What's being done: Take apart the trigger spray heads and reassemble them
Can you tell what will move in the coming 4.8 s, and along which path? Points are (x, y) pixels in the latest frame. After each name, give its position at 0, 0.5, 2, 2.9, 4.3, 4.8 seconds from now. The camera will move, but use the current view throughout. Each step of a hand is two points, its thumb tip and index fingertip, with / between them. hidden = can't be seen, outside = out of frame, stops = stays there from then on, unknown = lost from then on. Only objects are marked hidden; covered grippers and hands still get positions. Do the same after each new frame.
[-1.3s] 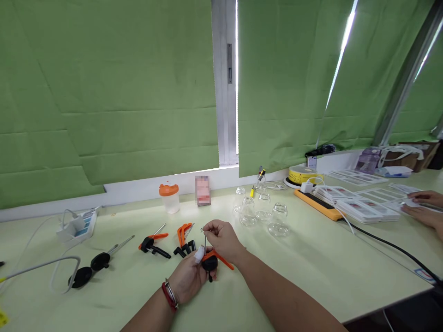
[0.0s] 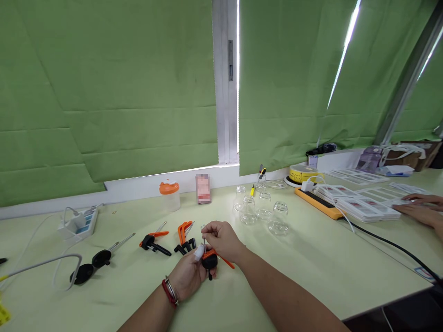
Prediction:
right hand: (203, 236)/(202, 234) (204, 237)/(203, 236) (206, 238)/(204, 237) (205, 239)/(202, 234) (207, 246)/(204, 245) (207, 247)/(204, 246)

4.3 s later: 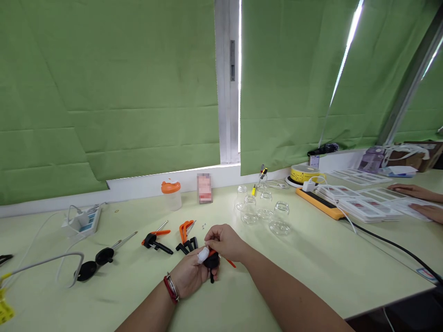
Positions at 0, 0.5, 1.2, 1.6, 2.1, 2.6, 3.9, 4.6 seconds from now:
orange and black trigger spray head: (212, 260) (212, 260) (212, 260) (212, 261) (212, 261) (212, 261) (205, 261) (178, 235)
left hand: (212, 247)/(214, 256) (211, 247)/(214, 256) (211, 249)/(214, 256) (211, 249)/(214, 256) (212, 249)/(216, 255) (212, 249)/(215, 255) (214, 258)/(215, 263) (179, 224)/(182, 229)
right hand: (209, 244)/(206, 244) (209, 245)/(206, 245) (211, 246)/(206, 247) (212, 248)/(206, 250) (213, 248)/(207, 250) (214, 249)/(207, 251) (209, 261)/(199, 263) (211, 236)/(205, 230)

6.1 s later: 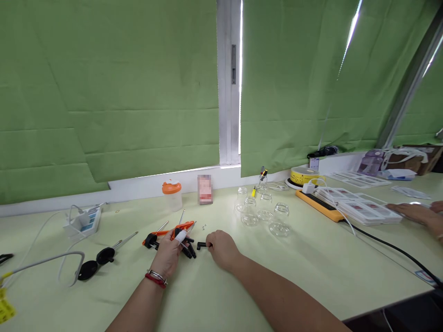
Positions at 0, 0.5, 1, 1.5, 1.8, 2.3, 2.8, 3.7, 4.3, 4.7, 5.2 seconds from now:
left hand: (187, 231)/(185, 229) (190, 233)/(187, 231) (193, 239)/(190, 234) (194, 240)/(191, 234) (194, 242)/(191, 234) (193, 241)/(191, 234) (192, 242)/(190, 234) (192, 244)/(190, 235) (193, 244)/(191, 235) (192, 244)/(191, 229) (195, 241)/(188, 218)
right hand: (212, 248)/(208, 250) (208, 249)/(206, 247) (209, 246)/(207, 244) (210, 244)/(208, 242) (210, 244)/(208, 242) (209, 245)/(206, 244) (208, 248)/(206, 246) (206, 249)/(207, 246) (207, 249)/(201, 242) (204, 254)/(196, 244) (198, 257)/(191, 242)

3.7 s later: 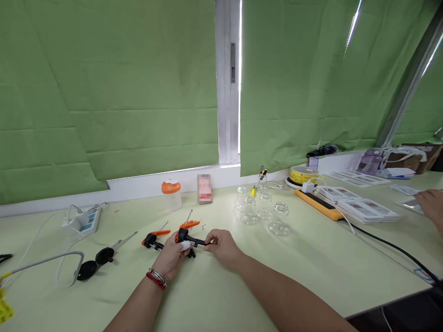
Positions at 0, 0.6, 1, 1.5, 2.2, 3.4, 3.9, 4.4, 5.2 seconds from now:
orange and black trigger spray head: (183, 234) (183, 234) (184, 233) (185, 230) (190, 229) (194, 233) (194, 233) stops
left hand: (192, 243)/(189, 235) (193, 244)/(191, 234) (191, 243)/(190, 228) (195, 240)/(187, 217) (198, 256)/(191, 219) (210, 260)/(197, 222) (209, 260)/(199, 223) stops
right hand: (206, 248)/(206, 245) (207, 249)/(201, 241) (204, 253)/(195, 244) (197, 256)/(190, 241) (198, 253)/(194, 246) (199, 253)/(197, 250) (199, 253)/(197, 251) stops

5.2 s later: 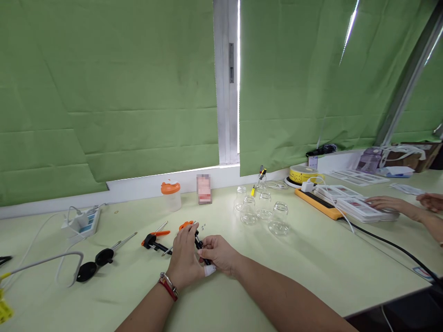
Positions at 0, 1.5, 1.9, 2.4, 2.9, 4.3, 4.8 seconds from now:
right hand: (197, 253)/(200, 251) (200, 243)/(195, 254) (198, 247)/(197, 256) stops

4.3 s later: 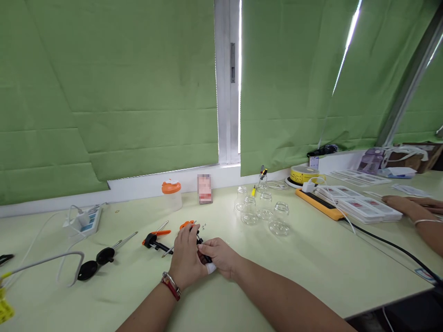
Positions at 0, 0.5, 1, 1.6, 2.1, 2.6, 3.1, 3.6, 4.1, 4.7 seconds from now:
orange and black trigger spray head: (197, 236) (197, 235) (197, 235) (197, 235) (184, 234) (186, 241) (189, 256) (192, 263) stops
black plastic nozzle piece: (204, 251) (203, 250) (203, 250) (203, 250) (192, 246) hidden hidden hidden hidden hidden
left hand: (209, 257)/(201, 226) (211, 256)/(201, 222) (211, 256)/(201, 223) (208, 256)/(202, 224) (201, 246)/(186, 220) (197, 249)/(193, 228) (192, 246)/(198, 239) (197, 252)/(202, 250) stops
right hand: (198, 245)/(197, 255) (198, 245)/(198, 255) (198, 246)/(198, 256) (198, 245)/(198, 255) (208, 229)/(206, 235) (211, 235)/(205, 232) (207, 233)/(205, 236) (206, 234)/(204, 235) (208, 236)/(206, 240) (206, 232)/(202, 231)

